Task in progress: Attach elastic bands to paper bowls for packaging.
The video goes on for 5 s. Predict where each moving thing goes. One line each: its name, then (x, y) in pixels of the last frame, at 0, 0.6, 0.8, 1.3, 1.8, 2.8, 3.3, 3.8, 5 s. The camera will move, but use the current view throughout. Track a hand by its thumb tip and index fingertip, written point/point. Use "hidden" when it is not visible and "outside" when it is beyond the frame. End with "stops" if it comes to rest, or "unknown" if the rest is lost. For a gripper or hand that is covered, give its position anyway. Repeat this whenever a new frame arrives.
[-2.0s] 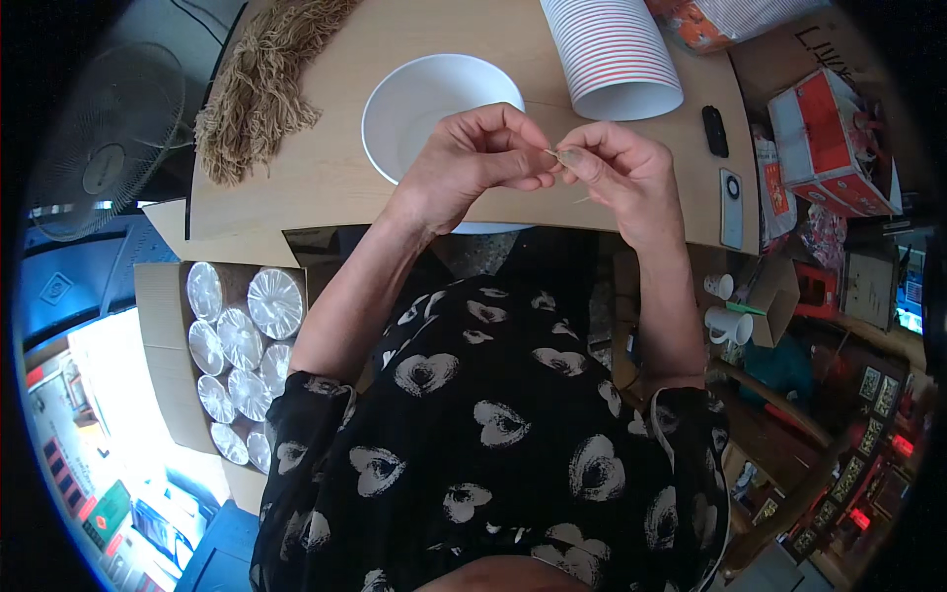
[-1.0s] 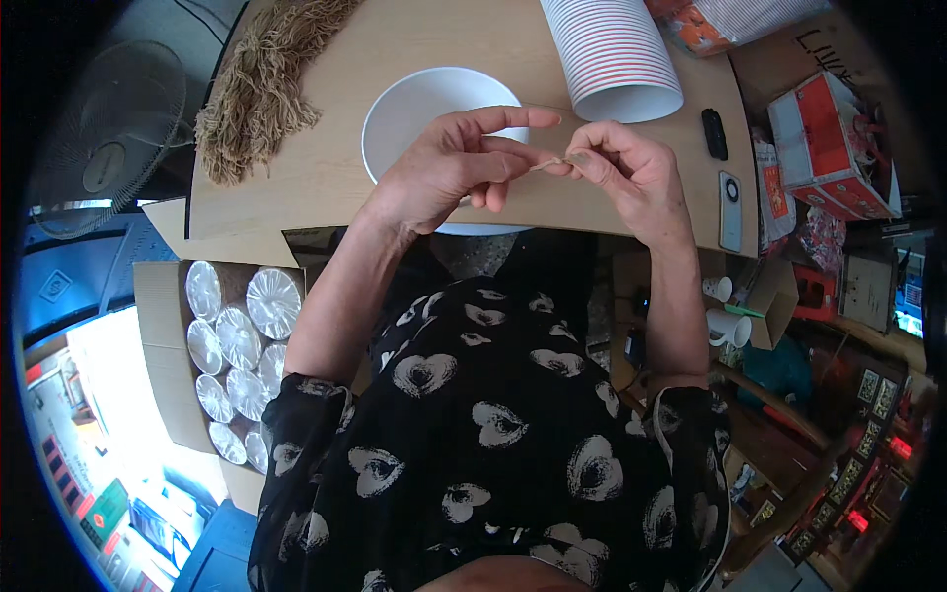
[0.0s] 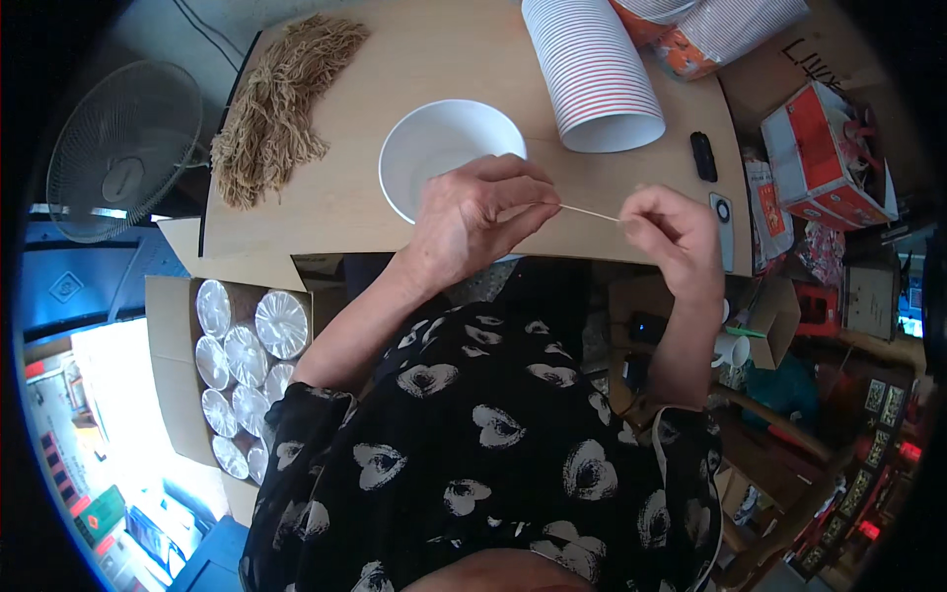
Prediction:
orange paper bowl with white inside: (447, 154) (448, 161) (445, 160) (456, 154) (463, 122) (463, 122) (420, 129) (420, 135) (444, 141)
tan elastic string: (589, 213) (625, 234) (630, 222) (643, 167) (598, 148) (569, 133) (464, 95) (431, 136) (513, 160)
left hand: (545, 209)/(548, 199) (515, 206)/(518, 195) (515, 205)/(516, 188) (434, 220)/(439, 209) (567, 219)/(574, 206) (422, 184)/(424, 166) (405, 157)/(406, 146) (408, 148)/(408, 139) (454, 189)/(455, 183)
right hand: (626, 222)/(625, 224) (768, 301)/(754, 305) (780, 282)/(768, 285) (765, 220)/(754, 211) (648, 164)/(633, 163) (600, 142)/(597, 142) (464, 129)/(470, 123) (448, 149)/(452, 150) (489, 209)/(484, 192)

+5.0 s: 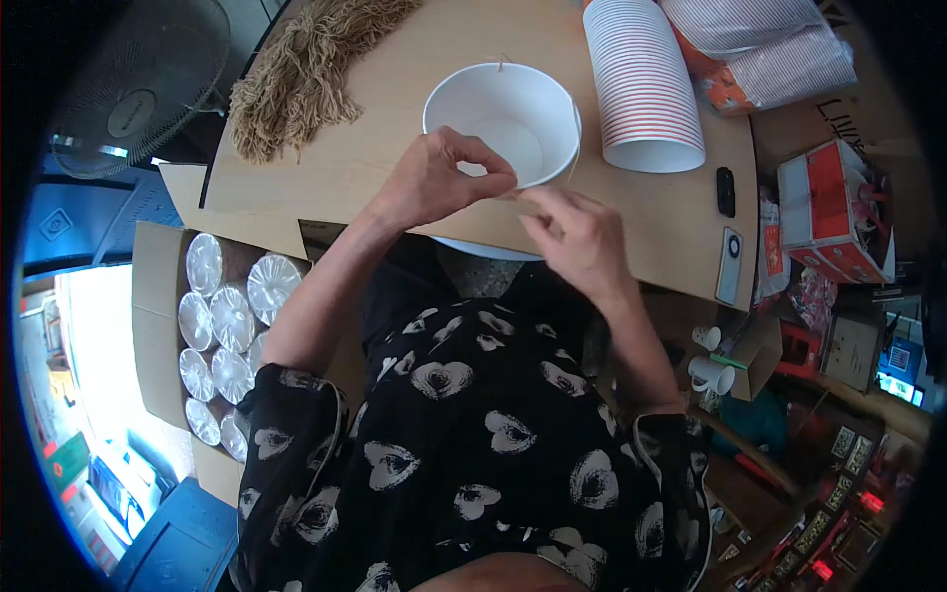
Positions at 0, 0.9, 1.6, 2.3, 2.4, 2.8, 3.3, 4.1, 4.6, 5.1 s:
orange paper bowl with white inside: (502, 130) (503, 177) (534, 193) (511, 90) (521, 95) (555, 151) (546, 159) (545, 157) (538, 159) (535, 162)
tan elastic string: (571, 166) hidden (512, 170) (512, 127) (510, 128) (537, 140) (531, 148) (547, 157) stops
left hand: (505, 182)/(506, 176) (501, 162)/(509, 164) (510, 159)/(523, 168) (515, 122)/(527, 128) (516, 123)/(528, 130) (530, 133)/(539, 142) (531, 143)/(537, 155) (529, 137)/(552, 159) (533, 156)/(545, 171) (531, 160)/(532, 187)
right hand: (536, 210)/(536, 191) (491, 123)/(456, 119) (543, 169)/(534, 146) (571, 104)/(561, 90) (564, 135)/(559, 112) (553, 161)/(550, 135) (552, 156)/(552, 139) (576, 154)/(577, 149) (574, 148)/(573, 151) (567, 148)/(562, 153)

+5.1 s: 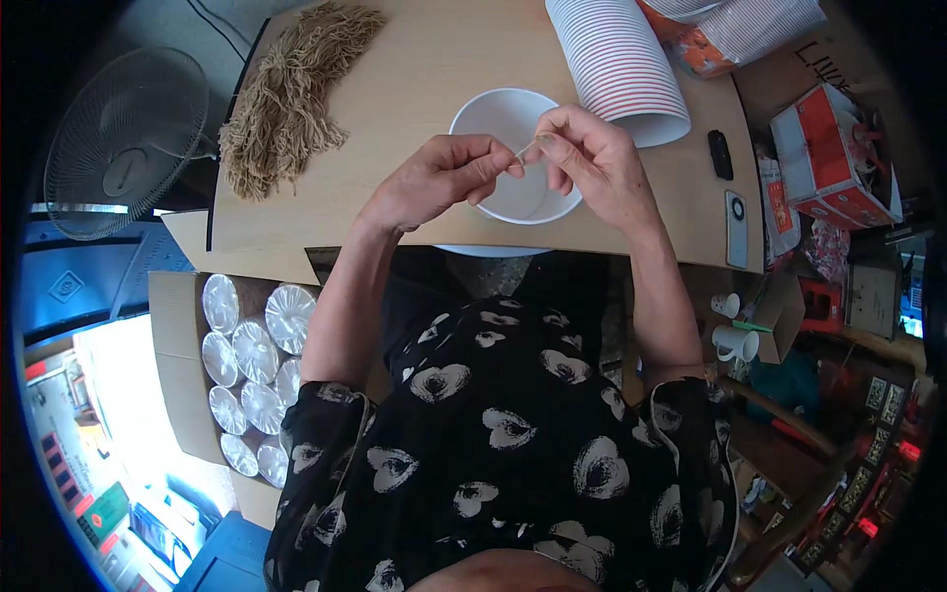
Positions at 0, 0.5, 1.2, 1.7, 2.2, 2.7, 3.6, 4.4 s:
tan elastic string: (528, 147) (524, 146) (520, 145) (514, 147) (508, 145) (508, 145) (501, 148) (517, 157)
left hand: (510, 156)/(518, 182) (497, 143)/(513, 152) (507, 163)/(512, 155) (506, 155)/(506, 141) (499, 154)/(497, 144) (497, 157)/(498, 143) (483, 156)/(490, 148) (503, 166)/(507, 155)
right hand: (543, 138)/(540, 143) (546, 140)/(550, 147) (527, 132)/(524, 138) (518, 133)/(515, 139) (512, 135)/(512, 145) (515, 134)/(513, 146) (538, 152)/(538, 136) (521, 169)/(525, 163)

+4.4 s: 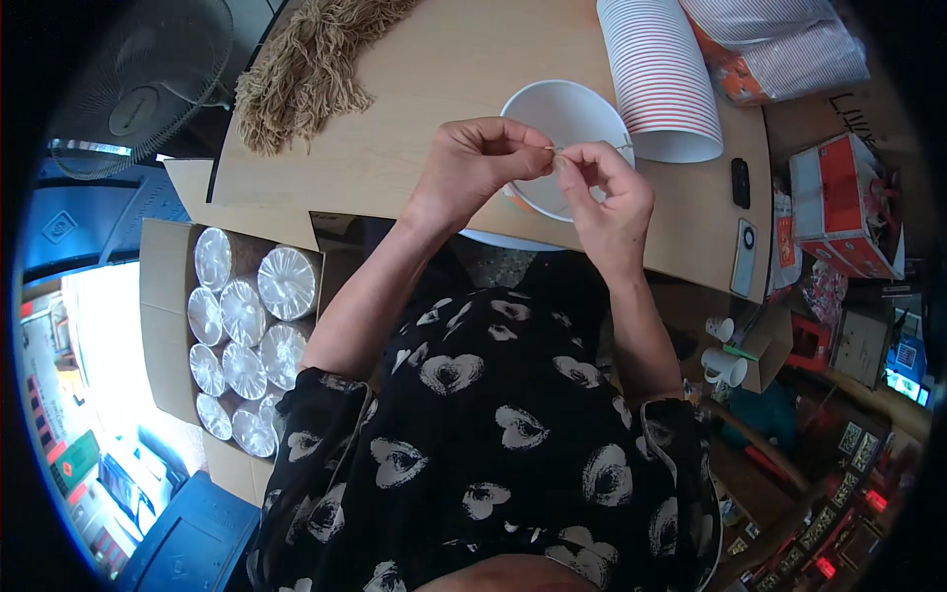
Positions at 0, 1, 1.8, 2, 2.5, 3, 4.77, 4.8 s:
orange paper bowl with white inside: (564, 148) (563, 152) (560, 162) (559, 162) (559, 166) (563, 166) outside outside
left hand: (541, 157)/(546, 147) (538, 161)/(545, 155) (543, 171)/(538, 165) (543, 171)/(540, 164) (532, 171)/(544, 138) (525, 173)/(554, 130) outside outside
right hand: (558, 164)/(564, 159) (563, 151)/(553, 145) (577, 158)/(563, 156) (568, 164)/(557, 157) (570, 158)/(564, 156) (580, 159)/(577, 152) (646, 217)/(640, 213) (643, 219)/(636, 215)

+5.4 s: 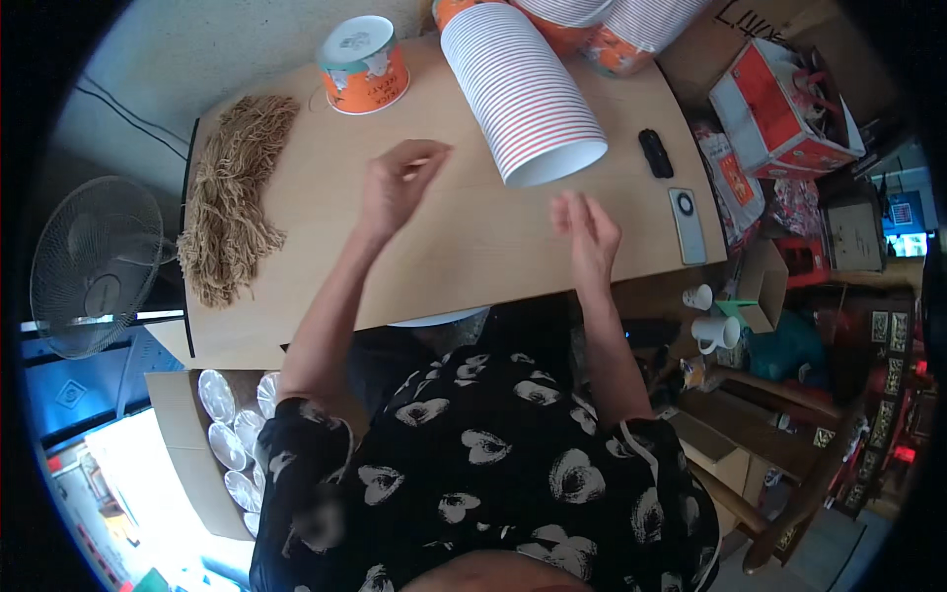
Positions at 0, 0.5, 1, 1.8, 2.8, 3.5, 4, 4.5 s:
orange paper bowl with white inside: hidden (556, 163) (556, 262) (404, 203) stops
tan elastic string: hidden hidden hidden hidden (359, 293) (461, 322) (418, 293) (438, 308)
left hand: (435, 155)/(436, 144) (537, 148)/(539, 134) (460, 178)/(458, 163) (251, 220)/(248, 224) (405, 327)/(406, 326) (447, 359)/(444, 355) (404, 310)/(413, 291) (419, 305)/(425, 297)
right hand: (568, 197)/(557, 197) (549, 139)/(536, 141) (570, 274)/(571, 267) (436, 316)/(431, 310) (392, 299)/(389, 308) (436, 265)/(421, 271) (432, 311)/(430, 311) (450, 309)/(454, 309)

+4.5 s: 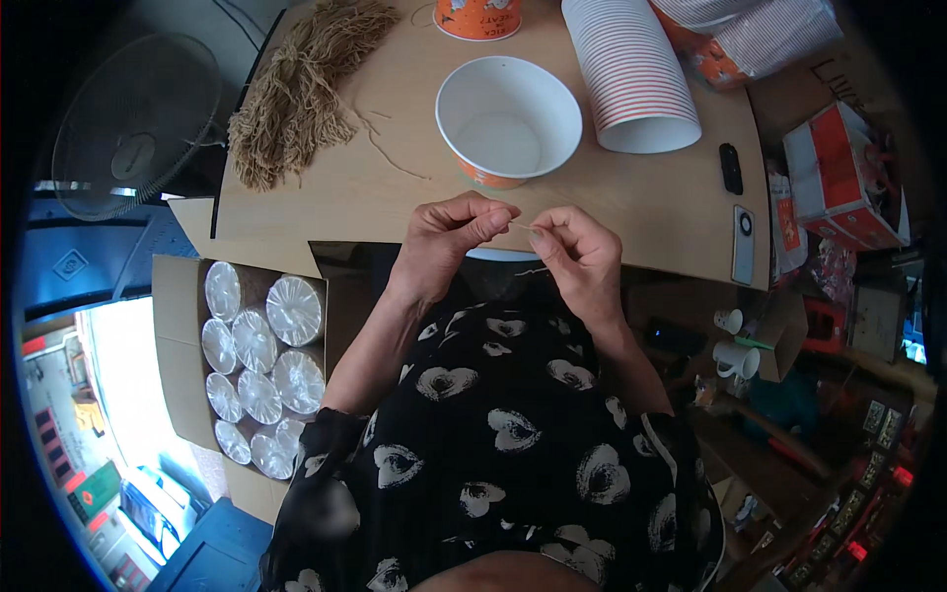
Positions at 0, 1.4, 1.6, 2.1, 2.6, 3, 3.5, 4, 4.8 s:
orange paper bowl with white inside: (507, 121) (525, 189) (517, 178) (511, 207) (510, 206) (508, 205) (508, 205) (510, 200) (515, 196)
tan elastic string: (521, 226) (556, 163) (539, 163) (524, 170) (510, 178) (504, 179) (511, 177) (506, 181) (499, 183)
left hand: (503, 218)/(510, 213) (478, 179)/(489, 160) (476, 176)/(486, 159) (477, 186)/(491, 168) (476, 179)/(484, 176) (470, 184)/(473, 183) (480, 196)/(483, 181) (475, 190)/(478, 181) (460, 192)/(468, 182)
right hand: (534, 231)/(536, 233) (565, 182)/(576, 175) (556, 184)/(564, 176) (538, 186)/(545, 177) (522, 193)/(531, 186) (519, 193)/(527, 187) (526, 194)/(532, 183) (519, 198)/(524, 188) (513, 198)/(519, 190)

